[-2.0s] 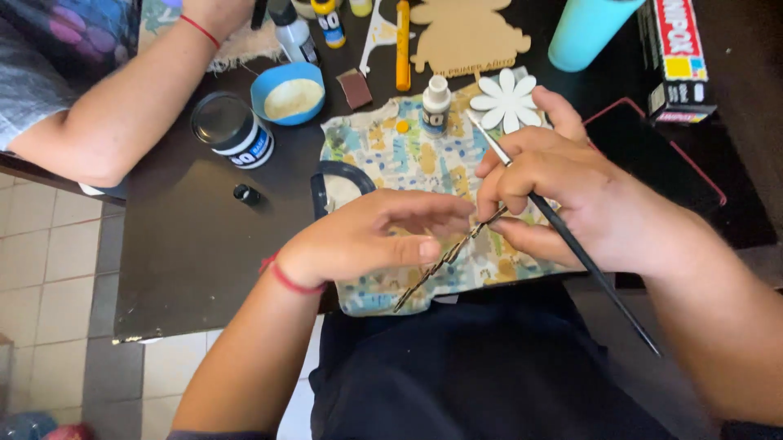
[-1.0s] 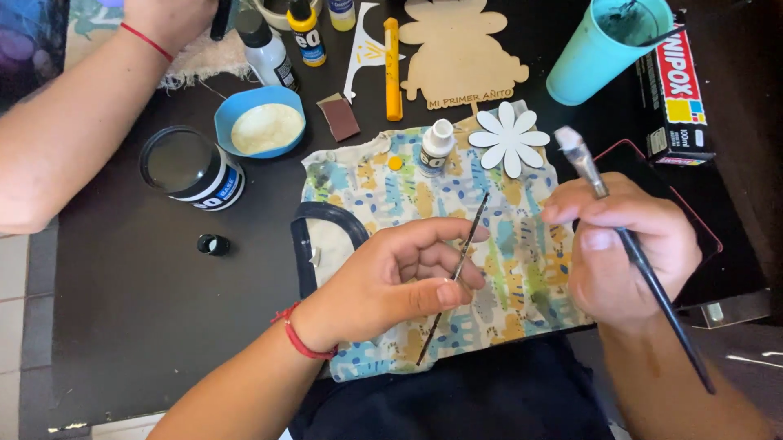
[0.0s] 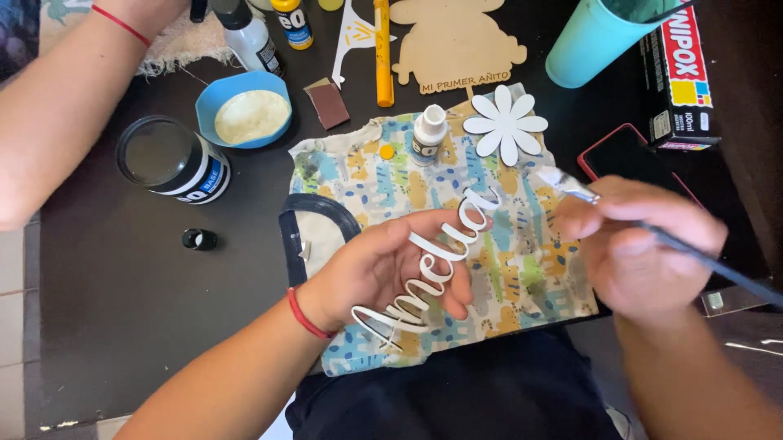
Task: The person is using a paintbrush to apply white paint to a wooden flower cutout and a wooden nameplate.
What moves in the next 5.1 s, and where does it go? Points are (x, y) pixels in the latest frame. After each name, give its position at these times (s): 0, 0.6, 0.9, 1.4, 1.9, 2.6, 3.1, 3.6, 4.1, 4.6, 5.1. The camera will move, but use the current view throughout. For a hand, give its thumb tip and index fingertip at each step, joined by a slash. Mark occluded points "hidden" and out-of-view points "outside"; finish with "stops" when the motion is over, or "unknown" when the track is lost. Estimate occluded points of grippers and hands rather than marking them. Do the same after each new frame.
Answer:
white wooden Amelia nameplate: (428, 271) (408, 248) (418, 244) (426, 248) (425, 248) (430, 251) (431, 255) (434, 256) (435, 257) (436, 260) (433, 252)
black-handled paintbrush: (667, 238) (623, 127) (617, 125) (622, 101) (624, 120) (631, 130) (630, 134) (633, 132) (632, 131) (629, 132) (648, 111)
left hand: (409, 223)/(478, 226) (381, 203)/(461, 196) (385, 204)/(465, 196) (393, 207)/(470, 201) (393, 206)/(471, 203) (404, 209)/(476, 214) (405, 213)/(478, 214) (411, 213)/(482, 218) (414, 212)/(487, 222) (415, 213)/(488, 223) (410, 212)/(480, 211)
right hand: (622, 240)/(602, 205) (584, 155)/(541, 152) (561, 160)/(533, 151) (549, 132)/(527, 133) (552, 144)/(536, 142) (559, 160)/(544, 158) (553, 162)/(542, 163) (560, 160)/(550, 164) (557, 162)/(547, 172) (555, 163)/(543, 169) (611, 115)/(596, 105)

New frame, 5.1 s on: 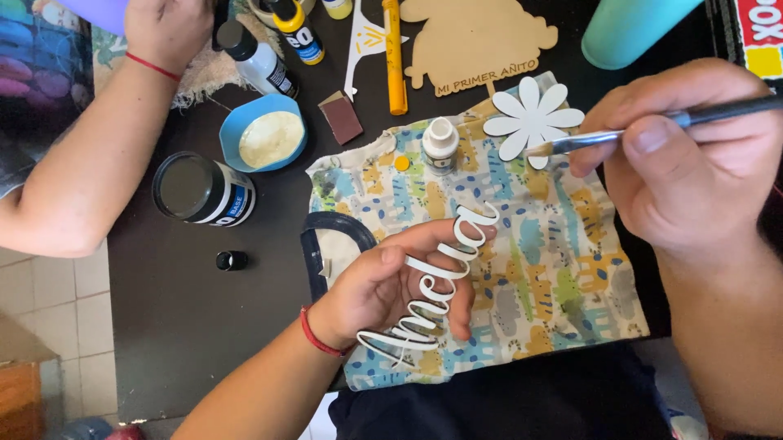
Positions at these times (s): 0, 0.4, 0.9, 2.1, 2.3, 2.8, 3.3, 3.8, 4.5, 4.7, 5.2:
white wooden Amelia nameplate: (433, 286) (424, 273) (427, 268) (437, 270) stops
black-handled paintbrush: (685, 119) (668, 172) (624, 225) (612, 245) (606, 255) (605, 253) (603, 257) (611, 260) (613, 247) (617, 265) (609, 242)
left hand: (402, 249)/(489, 235) (387, 247)/(471, 221) (392, 228)/(480, 223) (399, 232)/(487, 222) (399, 233)/(474, 232) (401, 234)/(478, 230) (399, 235)/(475, 231) (401, 238)/(479, 233) (403, 236)/(492, 231) (403, 238)/(476, 237) (398, 235)/(487, 242)
right hand: (634, 127)/(620, 111) (607, 168)/(623, 156) (541, 232)/(558, 208) (514, 223)/(534, 208) (499, 230)/(522, 217) (502, 232)/(522, 218) (501, 234)/(523, 226) (515, 240)/(530, 236) (511, 222)/(531, 214) (502, 241)/(520, 244) (501, 236)/(525, 217)

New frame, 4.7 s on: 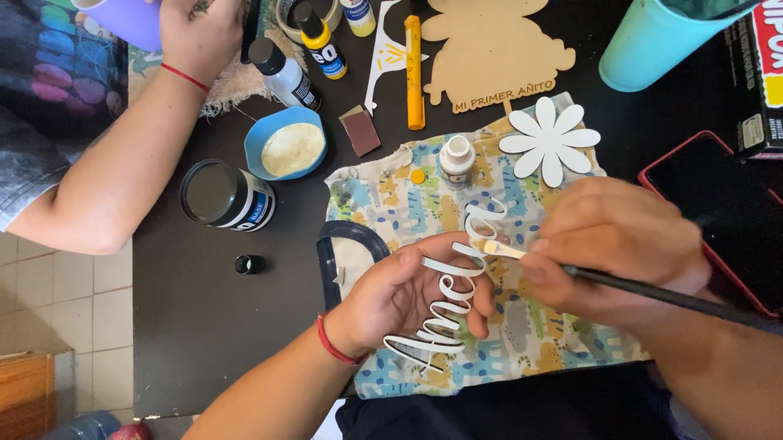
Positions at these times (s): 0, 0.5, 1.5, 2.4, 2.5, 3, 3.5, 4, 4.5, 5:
black-handled paintbrush: (629, 286) (621, 263) (635, 263) (629, 286) (639, 287) (646, 282) (656, 258) (645, 251) (643, 255) (657, 271)
left hand: (419, 250)/(489, 252) (414, 247)/(500, 258) (411, 249)/(500, 259) (414, 251)/(498, 266) (415, 251)/(490, 260) (413, 252)/(498, 265) stops
right hand: (515, 257)/(533, 261) (515, 253)/(539, 235) (544, 254)/(569, 240) (521, 261)/(549, 257) (537, 267)/(564, 259) (540, 263)/(566, 258) (547, 252)/(573, 230) (538, 236)/(561, 228) (541, 245)/(562, 228) (566, 254)/(581, 251)

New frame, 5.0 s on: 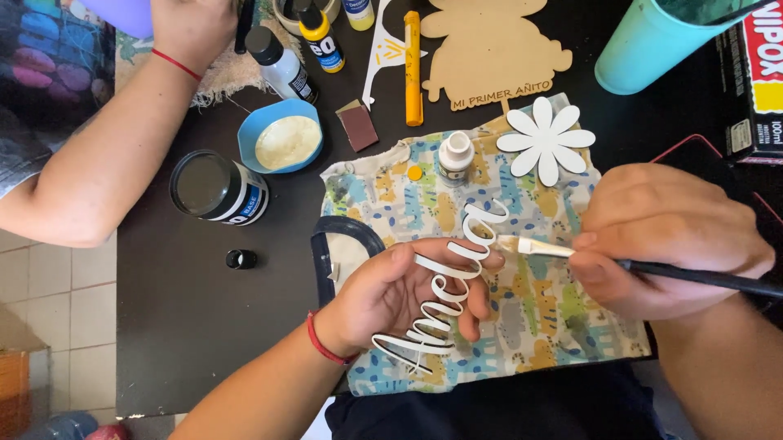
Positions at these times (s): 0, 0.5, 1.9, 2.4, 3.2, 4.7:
white wooden Amelia nameplate: (444, 287) (444, 289) (446, 299) (447, 301) (449, 303) (448, 296)
black-handled paintbrush: (656, 269) (661, 272) (670, 264) (676, 254) (650, 264) (662, 266)
left hand: (411, 246)/(495, 261) (410, 248)/(494, 262) (417, 257)/(475, 281) (424, 256)/(501, 283) (427, 259)/(505, 284) (425, 251)/(503, 274)
right hand: (566, 251)/(581, 248) (574, 256)/(586, 254) (587, 249)/(599, 240) (607, 239)/(612, 221) (563, 244)/(578, 235) (589, 247)/(603, 228)

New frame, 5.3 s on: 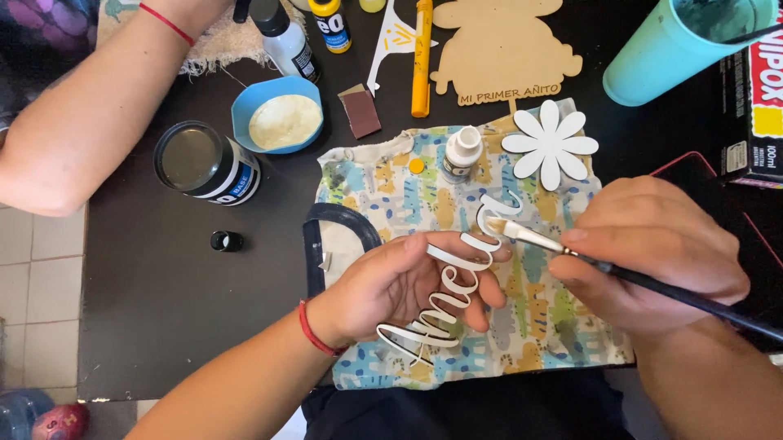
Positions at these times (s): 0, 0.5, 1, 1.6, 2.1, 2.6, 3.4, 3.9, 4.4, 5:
black-handled paintbrush: (636, 279) (631, 283) (625, 294) (637, 297) (648, 302) (644, 302) (663, 290) (679, 290) (657, 276) (670, 276)
left hand: (423, 238)/(482, 259) (422, 242)/(486, 257) (424, 244)/(488, 257) (421, 244)/(477, 258) (421, 243)/(478, 259) (418, 242)/(480, 258) (416, 244)/(473, 261) (419, 236)/(495, 247) (419, 234)/(498, 252) (418, 236)/(497, 255)
right hand: (552, 260)/(570, 237) (545, 256)/(565, 248) (529, 271)/(549, 245) (548, 277)/(566, 248) (566, 272)/(581, 258) (555, 271)/(572, 260) (570, 266)/(583, 265) (593, 262)/(610, 247) (569, 244)/(576, 247) (587, 249)/(599, 241)

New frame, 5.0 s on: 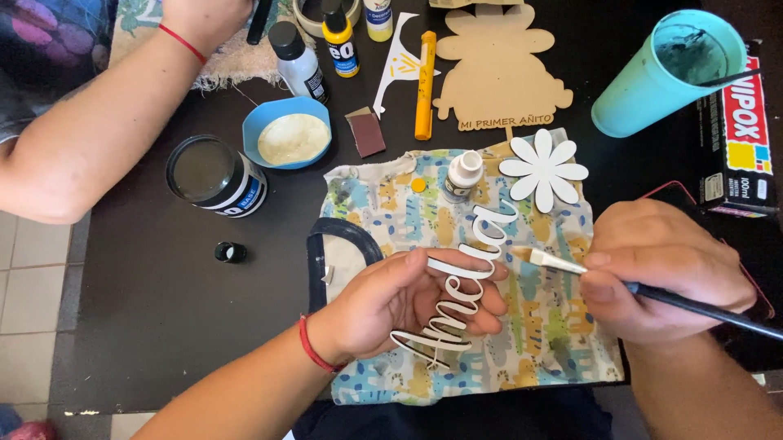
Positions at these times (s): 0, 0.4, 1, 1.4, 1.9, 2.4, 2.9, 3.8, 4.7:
white wooden Amelia nameplate: (458, 287) (458, 287) (459, 289) (459, 286) (465, 270) (469, 271) stops
black-handled paintbrush: (658, 295) (657, 298) (647, 305) (663, 301) (612, 294) (604, 295) (602, 289) (622, 297) (628, 300)
left hand: (425, 252)/(498, 272) (426, 252)/(499, 272) (429, 252)/(499, 274) (426, 248)/(498, 271) (425, 255)/(473, 250) (428, 258)/(476, 249) (425, 261)/(475, 249) (430, 264)/(483, 251) (428, 265)/(482, 255)
right hand: (583, 268)/(593, 261) (583, 271)/(595, 264) (570, 284)/(580, 274) (596, 282)/(609, 266) (532, 280)/(547, 256) (517, 280)/(534, 256) (526, 260)/(539, 251) (531, 259)/(544, 255) (537, 270)/(550, 263)

